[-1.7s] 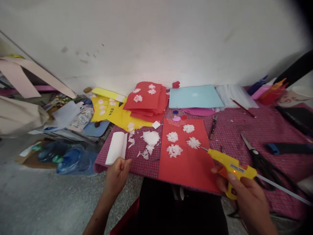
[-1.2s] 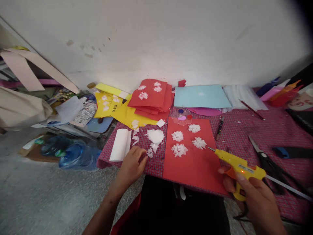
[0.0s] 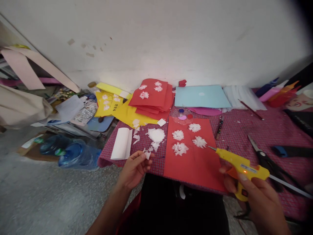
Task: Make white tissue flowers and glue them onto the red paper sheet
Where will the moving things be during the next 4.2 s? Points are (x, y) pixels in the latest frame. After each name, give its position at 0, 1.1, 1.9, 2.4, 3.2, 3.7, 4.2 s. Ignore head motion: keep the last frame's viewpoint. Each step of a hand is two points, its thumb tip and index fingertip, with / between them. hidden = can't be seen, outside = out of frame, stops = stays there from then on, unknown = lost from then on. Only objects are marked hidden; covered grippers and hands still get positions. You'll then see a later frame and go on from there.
yellow hot glue gun: (242, 168) (204, 156) (194, 155) (196, 156) (191, 153) (195, 153) (197, 154)
small white tissue piece: (148, 155) (171, 159) stops
left hand: (147, 155)/(144, 158) (170, 162)/(170, 163) (168, 162)/(169, 164) stops
right hand: (237, 174)/(227, 171) (202, 165)/(202, 168) (192, 162)/(196, 171) (194, 164)/(199, 172) (190, 159)/(188, 159) (193, 160)/(198, 168) (195, 161)/(199, 167)

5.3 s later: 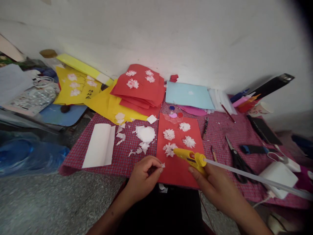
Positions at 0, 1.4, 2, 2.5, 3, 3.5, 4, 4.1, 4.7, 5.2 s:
yellow hot glue gun: (192, 158) (209, 161) stops
small white tissue piece: (163, 165) (166, 155) (171, 149) (170, 149) (170, 150) (171, 149) (171, 149) (171, 149) (171, 148) hidden
left hand: (160, 167)/(162, 170) (163, 157)/(164, 159) (169, 150)/(170, 151) (168, 151)/(171, 152) (168, 153)/(169, 154) (169, 154)/(170, 151) (170, 151)/(172, 153) (170, 151)/(172, 153) (171, 152)/(171, 153) (165, 159)/(173, 152)
right hand: (190, 168)/(195, 175) (209, 169)/(201, 172) (210, 171)/(201, 173) (211, 171)/(202, 174) (213, 171)/(203, 174) (211, 171)/(202, 174) stops

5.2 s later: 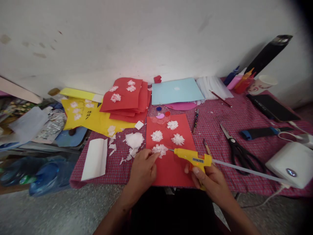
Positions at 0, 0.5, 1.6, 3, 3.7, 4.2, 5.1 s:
yellow hot glue gun: (195, 159) (195, 159) (200, 160) (189, 168) (181, 163) (180, 163) (164, 154)
left hand: (152, 162)/(160, 154) (152, 162)/(159, 153) (146, 165)/(148, 165) (147, 168)/(154, 166) stops
right hand: (194, 168)/(189, 171) (193, 167)/(189, 171) (195, 167)/(190, 172) (187, 180)/(184, 174) (181, 173)/(185, 179) (180, 172)/(177, 171) (172, 164)/(172, 162)

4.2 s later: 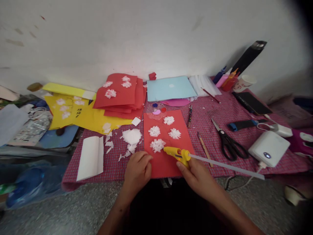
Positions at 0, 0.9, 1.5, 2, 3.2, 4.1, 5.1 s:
yellow hot glue gun: (179, 154) (164, 147) (199, 151) (199, 149) (201, 151) (203, 149) (208, 153)
small white tissue piece: (128, 153) (128, 153) (128, 153) (127, 154) (161, 160) (165, 160) (159, 148)
left hand: (147, 161)/(153, 159) (148, 161)/(153, 160) (146, 182)/(153, 177) (125, 159)/(127, 152) (162, 162)/(159, 171) (165, 164)/(164, 166) (162, 153)/(161, 157)
right hand: (179, 163)/(176, 162) (172, 155)/(171, 154) (202, 158)/(194, 166) (199, 155)/(191, 161) (202, 157)/(193, 164) (204, 156)/(194, 159) (210, 161)/(198, 164)

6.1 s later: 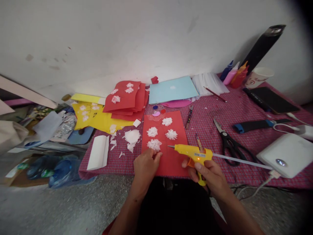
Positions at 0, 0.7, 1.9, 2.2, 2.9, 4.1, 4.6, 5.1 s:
yellow hot glue gun: (196, 154) (197, 153) (197, 143) (198, 144) stops
left hand: (159, 154)/(155, 157) (135, 157)/(140, 154) (119, 152)/(124, 150) (121, 150)/(125, 146) (155, 156)/(156, 144) (154, 157)/(154, 145) (135, 153)/(137, 150) (131, 152)/(133, 151)
right hand: (195, 163)/(188, 164) (194, 159)/(187, 163) (196, 149)/(191, 145) (197, 152)/(191, 149) (204, 152)/(197, 149) (202, 152)/(196, 147) stops

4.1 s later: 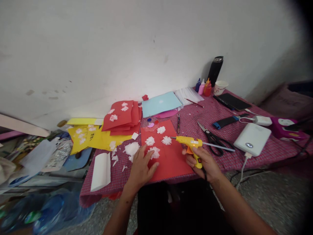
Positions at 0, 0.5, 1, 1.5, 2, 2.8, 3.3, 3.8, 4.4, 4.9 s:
yellow hot glue gun: (191, 143) (190, 142) (191, 144) (191, 144) (191, 144) (187, 119) (185, 121) (188, 122) stops
left hand: (156, 163)/(154, 152) (138, 163)/(140, 159) (134, 163)/(136, 161) (132, 164)/(135, 160) (131, 163)/(133, 157) (127, 164)/(131, 161) (126, 166)/(131, 161) (138, 145)/(141, 141) (141, 126)/(139, 121) (144, 126)/(143, 123)
right hand: (192, 148)/(187, 146) (192, 148)/(188, 147) (191, 148)/(186, 146) (190, 148)/(187, 145) (190, 151)/(188, 147) (182, 123)/(183, 124) (183, 123)/(186, 123) (151, 128)/(150, 128) (148, 123)/(147, 123) (147, 128)/(145, 128)

